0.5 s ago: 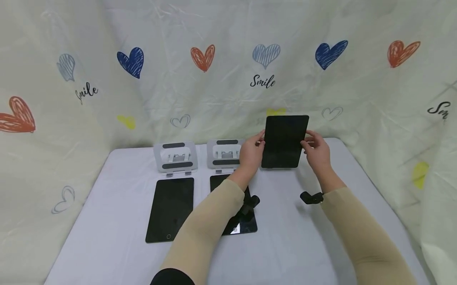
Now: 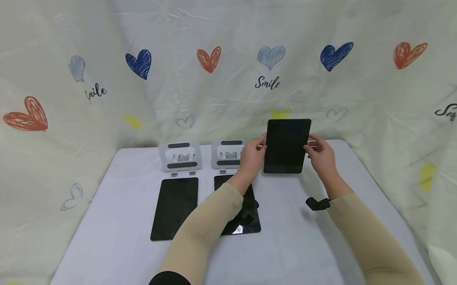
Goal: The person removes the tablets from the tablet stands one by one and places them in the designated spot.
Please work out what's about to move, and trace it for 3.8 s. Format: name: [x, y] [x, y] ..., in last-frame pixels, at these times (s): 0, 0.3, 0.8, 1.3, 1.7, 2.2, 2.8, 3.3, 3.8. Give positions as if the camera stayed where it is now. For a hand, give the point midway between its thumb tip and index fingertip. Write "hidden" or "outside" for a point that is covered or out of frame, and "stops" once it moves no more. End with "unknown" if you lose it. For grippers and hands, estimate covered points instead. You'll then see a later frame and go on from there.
black tablet: [286, 146] [287, 151] [288, 160] [290, 171] [291, 179] [295, 189] [297, 197] stops
left hand: [273, 138] [273, 142] [275, 151] [276, 164] [276, 172] [280, 183] [281, 193] [282, 197] [283, 197]
right hand: [314, 139] [314, 143] [316, 152] [316, 162] [316, 168] [320, 178] [320, 187] [321, 192] [321, 191]

